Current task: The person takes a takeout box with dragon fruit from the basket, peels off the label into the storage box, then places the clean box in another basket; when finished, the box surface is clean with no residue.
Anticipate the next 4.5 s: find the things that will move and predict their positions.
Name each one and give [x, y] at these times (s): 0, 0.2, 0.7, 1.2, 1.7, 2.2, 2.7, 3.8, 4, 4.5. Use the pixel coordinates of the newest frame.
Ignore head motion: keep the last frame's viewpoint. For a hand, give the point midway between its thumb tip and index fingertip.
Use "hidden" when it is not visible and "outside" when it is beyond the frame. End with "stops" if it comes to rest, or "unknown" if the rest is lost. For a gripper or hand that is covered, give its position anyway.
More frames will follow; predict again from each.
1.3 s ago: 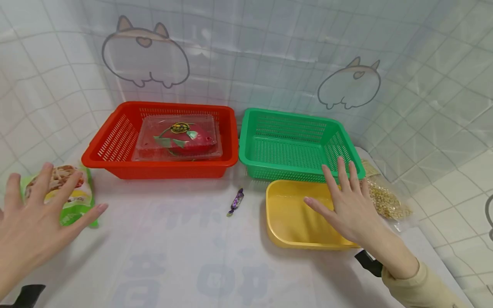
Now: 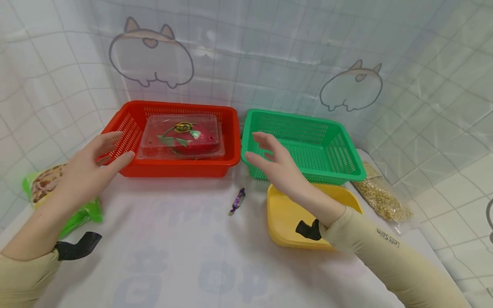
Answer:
clear takeout box with dragon fruit: [182, 136] [182, 136] [182, 136] [182, 136] [180, 137] [179, 137] [178, 137] [176, 131] stops
black and yellow sticker label: [183, 127] [183, 127] [183, 127] [183, 127] [183, 128] [183, 128] [181, 127] [177, 120] [176, 116] [178, 111]
left hand: [116, 141] [117, 132] [125, 118] [138, 116] [147, 124] [149, 127] [148, 126] [142, 118] [140, 113] [139, 107]
right hand: [242, 143] [230, 139] [209, 123] [199, 121] [194, 125] [196, 126] [194, 125] [192, 121] [193, 116] [196, 113]

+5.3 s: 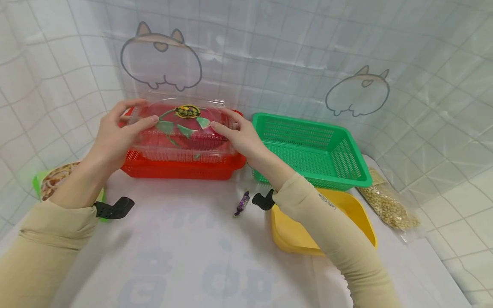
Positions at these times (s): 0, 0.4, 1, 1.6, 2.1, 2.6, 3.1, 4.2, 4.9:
clear takeout box with dragon fruit: [183, 127] [181, 133] [178, 145] [176, 168] [172, 186] [170, 208] [172, 216] stops
black and yellow sticker label: [187, 111] [184, 115] [184, 129] [180, 154] [177, 173] [178, 195] [179, 202] stops
left hand: [143, 108] [137, 113] [129, 130] [126, 156] [120, 170] [127, 190] [135, 197] stops
right hand: [208, 114] [209, 119] [213, 134] [214, 157] [212, 173] [211, 194] [211, 202] stops

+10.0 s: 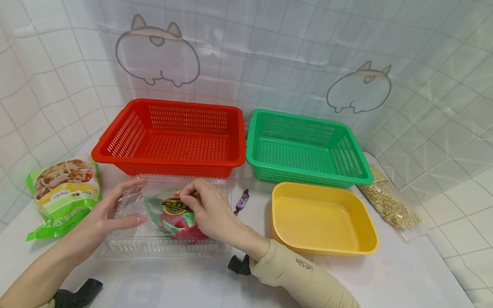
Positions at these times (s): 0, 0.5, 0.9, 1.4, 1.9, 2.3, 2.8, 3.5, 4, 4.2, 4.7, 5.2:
black and yellow sticker label: [175, 205] [174, 206] [173, 206] [173, 206] [173, 206] [172, 206] [172, 205] [173, 205] [179, 200] [183, 198] [231, 199] [284, 194]
right hand: [173, 201] [172, 201] [171, 202] [172, 202] [172, 202] [172, 202] [172, 202] [172, 201] [178, 191] [182, 190] [229, 199] [280, 198]

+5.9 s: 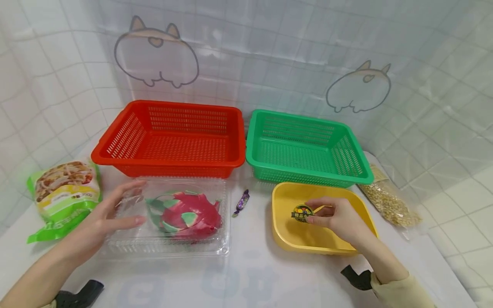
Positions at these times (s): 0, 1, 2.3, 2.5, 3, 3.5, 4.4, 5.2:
black and yellow sticker label: [303, 213] [305, 224] stops
right hand: [301, 213] [300, 225] [303, 227] [301, 225] [294, 225] [302, 231] [282, 207] [213, 202]

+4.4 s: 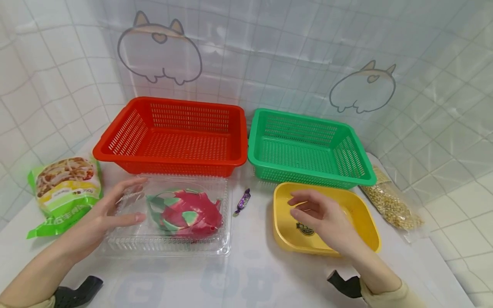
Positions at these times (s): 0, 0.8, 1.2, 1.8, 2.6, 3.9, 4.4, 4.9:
clear takeout box with dragon fruit: [169, 214] [169, 214] [168, 215] [169, 214] [200, 204] [293, 137] [300, 132] [306, 142]
left hand: [133, 194] [133, 194] [133, 194] [130, 193] [135, 186] [239, 113] [264, 113] [274, 126]
right hand: [283, 207] [214, 202] [209, 207] [212, 205] [245, 188] [326, 124] [332, 122] [331, 135]

